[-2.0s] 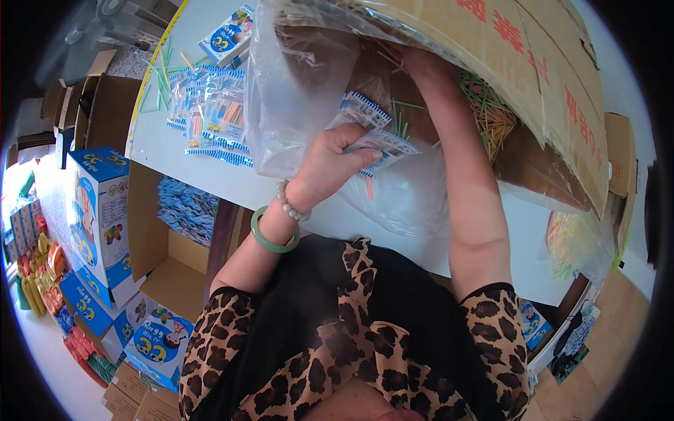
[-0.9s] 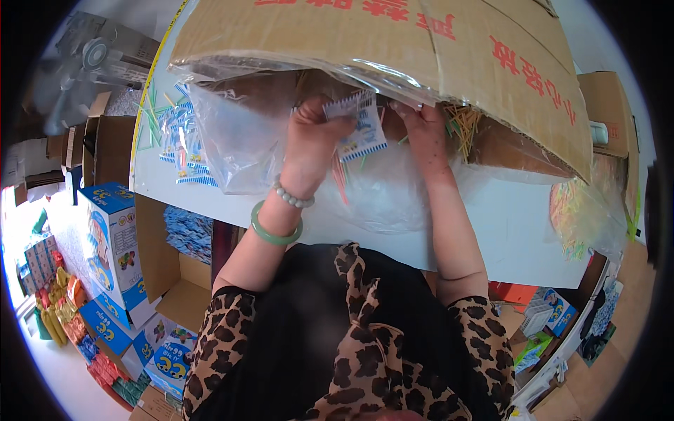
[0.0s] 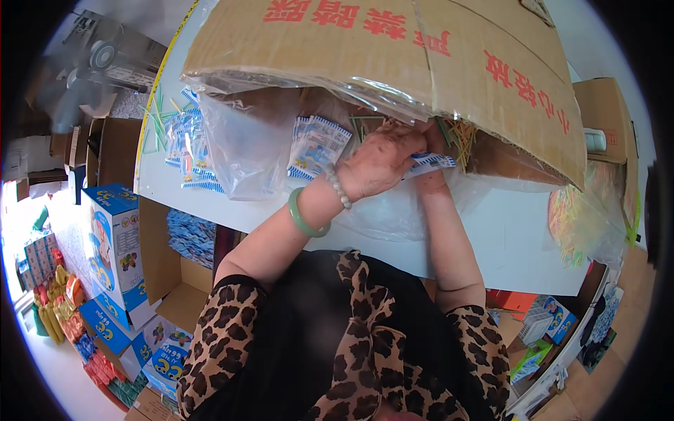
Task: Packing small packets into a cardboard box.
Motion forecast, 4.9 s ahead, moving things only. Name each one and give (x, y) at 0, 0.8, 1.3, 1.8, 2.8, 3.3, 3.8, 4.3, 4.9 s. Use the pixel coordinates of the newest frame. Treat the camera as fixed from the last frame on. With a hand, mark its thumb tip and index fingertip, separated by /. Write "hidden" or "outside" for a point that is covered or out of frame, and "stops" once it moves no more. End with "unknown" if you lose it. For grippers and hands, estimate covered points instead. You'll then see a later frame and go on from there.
blue-and-white striped candy packet: (430, 164) (368, 146) (365, 152) (357, 162) (368, 156) (360, 144) (368, 156) (374, 154) (368, 149)
bunch of pink candy straws: hidden hidden hidden hidden hidden (418, 132) (386, 132) (411, 131) (393, 133)
left hand: (405, 157)/(423, 147) (369, 134)/(373, 131) (361, 142)/(365, 143) (355, 155)/(358, 153) (361, 145)/(368, 138) (358, 151)/(348, 155) (371, 165)/(353, 168) (373, 163)/(363, 166) (368, 161)/(354, 163)
right hand: (411, 118)/(404, 117) (401, 125)/(399, 117) (408, 119)/(408, 108) (388, 101)/(389, 92) (417, 115)/(415, 105) (414, 121)/(411, 115) (399, 112)/(388, 104) (420, 115)/(423, 105) (408, 108)/(398, 103)

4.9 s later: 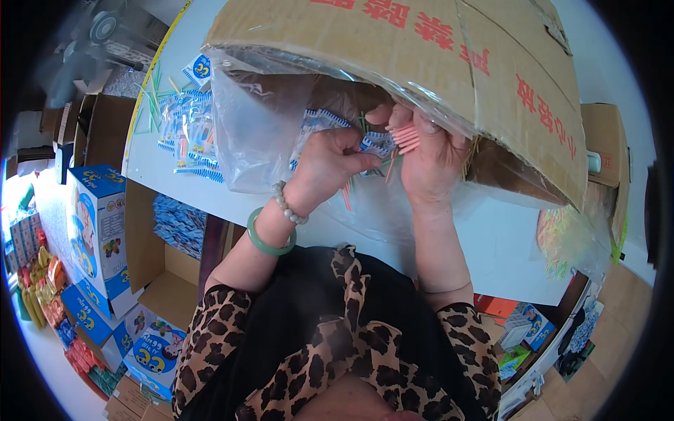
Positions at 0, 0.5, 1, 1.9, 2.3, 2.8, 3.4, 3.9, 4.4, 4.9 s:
blue-and-white striped candy packet: (377, 149) (382, 164) (378, 148) (218, 204) (247, 140) (243, 160) hidden hidden hidden hidden
blue-and-white striped candy packet: (319, 126) (319, 126) (319, 126) (319, 126) (319, 126) (319, 126) (340, 139) (363, 163) (386, 217) (388, 221)
left hand: (374, 162)/(360, 162) (381, 168)/(376, 166) (379, 152)/(387, 150) (215, 200)/(214, 189) (246, 152)/(235, 123) (273, 182)/(260, 161) (295, 147)/(284, 133) (363, 159)/(363, 151) (384, 206)/(381, 206) (386, 212)/(381, 210)
right hand: (425, 114)/(414, 107) (414, 129)/(416, 128) (384, 154)/(388, 122) (222, 211)/(223, 204) (260, 151)/(265, 124) (349, 159)/(366, 135) (363, 135)/(373, 118) (399, 126)/(402, 115) (423, 75)/(429, 57) (419, 85)/(424, 67)

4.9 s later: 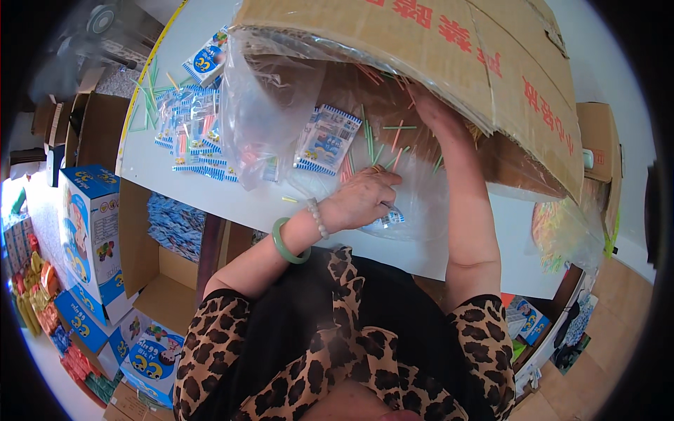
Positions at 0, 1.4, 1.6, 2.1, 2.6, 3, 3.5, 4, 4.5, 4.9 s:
blue-and-white striped candy packet: (392, 217) (398, 138) (389, 146) (375, 156) (385, 167) (384, 170) (381, 155) (349, 181) (199, 136) (201, 127)
blue-and-white striped candy packet: (330, 139) (330, 139) (330, 139) (330, 139) (330, 139) (330, 139) (330, 139) (330, 139) (330, 139) (341, 129)
bunch of pink and green candy straws: hidden hidden hidden (436, 137) (400, 132) (397, 140) (394, 149) hidden hidden hidden
left hand: (387, 209)/(382, 207) (405, 125)/(412, 116) (380, 136)/(388, 133) (369, 143)/(363, 142) (382, 154)/(375, 152) (387, 147)/(391, 139) (373, 151)/(385, 140) (345, 185)/(348, 167) (216, 131)/(213, 127) (258, 189)/(245, 184)
right hand: (417, 84)/(421, 66) (412, 115)/(414, 110) (408, 118)/(408, 111) (434, 121)/(429, 111) (412, 122)/(402, 112) (393, 128)/(393, 125) (394, 161)/(390, 137) (365, 184)/(361, 180) (345, 145)/(360, 129) (361, 129)/(376, 110)

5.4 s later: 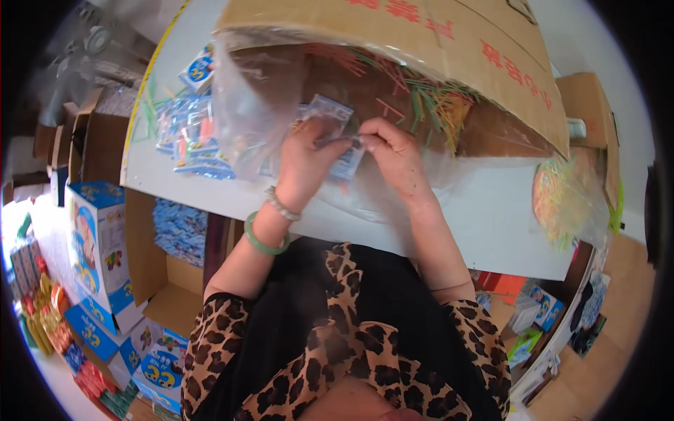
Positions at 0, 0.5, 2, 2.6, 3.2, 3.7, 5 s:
blue-and-white striped candy packet: (347, 158) (396, 198) (421, 123) (369, 121) (358, 118) (356, 115) (367, 124)
left hand: (337, 140)/(332, 128) (387, 194)/(387, 188) (415, 113)/(419, 100) (361, 117)/(370, 114) (361, 112)/(363, 110) (358, 116)/(356, 117) (362, 126)/(362, 125)
right hand: (368, 136)/(367, 127) (435, 112)/(444, 93) (400, 105)/(394, 96) (393, 100)/(393, 92) (400, 106)/(398, 100) (410, 110)/(405, 105) (408, 104)/(401, 99)

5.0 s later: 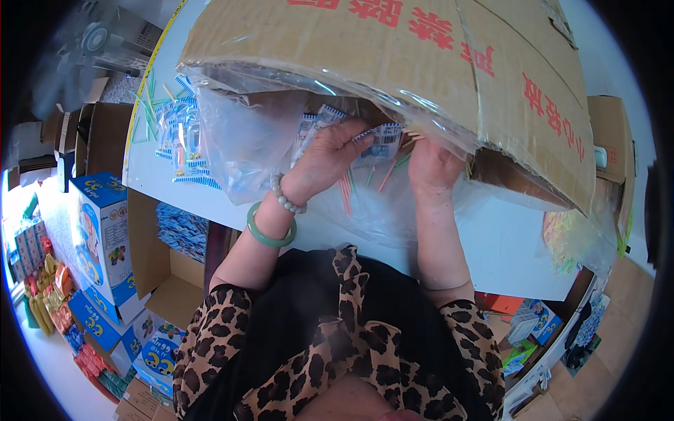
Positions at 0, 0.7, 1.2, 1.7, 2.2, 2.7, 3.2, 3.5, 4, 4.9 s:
blue-and-white striped candy packet: (378, 144) (375, 135) (376, 140) (378, 126) (390, 136) (251, 217) (198, 139) (198, 149) stops
blue-and-white striped candy packet: (328, 138) (328, 138) (328, 138) (328, 138) (328, 138) (328, 138) (328, 138) (348, 129) (377, 145) (353, 166)
bunch of multicolored candy straws: (419, 135) (409, 135) (400, 135) hidden hidden hidden hidden hidden hidden hidden
left hand: (373, 143)/(373, 141) (375, 146)/(361, 148) (379, 148)/(366, 151) (378, 125)/(385, 120) (380, 139)/(391, 132) (241, 206)/(244, 203) (204, 123)/(191, 117) (287, 217)/(279, 209) (331, 151)/(331, 144) (352, 155)/(355, 146)
right hand: (426, 122)/(419, 114) (405, 117)/(401, 111) (412, 125)/(406, 116) (389, 136)/(391, 118) (399, 147)/(403, 141) (255, 219)/(255, 213) (348, 142)/(367, 125) (365, 126)/(381, 107) (391, 124)/(392, 115) (364, 57)/(369, 32)

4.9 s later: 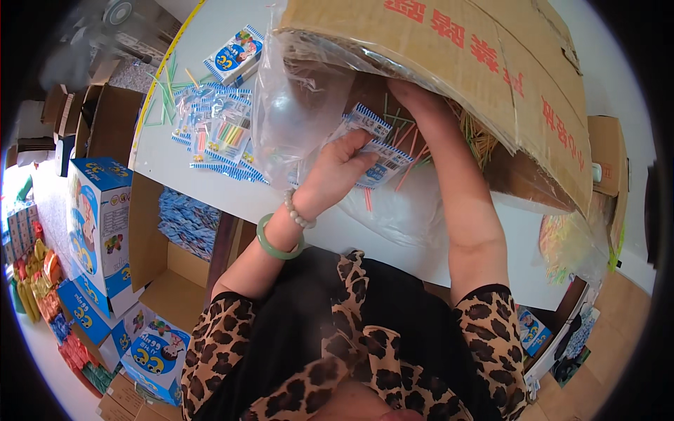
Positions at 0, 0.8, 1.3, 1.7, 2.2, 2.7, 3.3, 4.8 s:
blue-and-white striped candy packet: (382, 164) (397, 184) (462, 156) (447, 147) (416, 149) (409, 150) (422, 153) (427, 139)
left hand: (374, 156)/(377, 148) (387, 178)/(386, 176) (446, 148)/(451, 138) (425, 149)/(429, 137) (403, 138)/(410, 127) (400, 144)/(390, 145) (408, 164)/(404, 158) (415, 142)/(421, 132)
right hand: (389, 64)/(394, 41) (424, 87)/(429, 73) (432, 132)/(427, 121) (440, 130)/(438, 122) (435, 130)/(439, 120) (444, 133)/(444, 125) (441, 132)/(434, 130) (438, 142)/(431, 131)

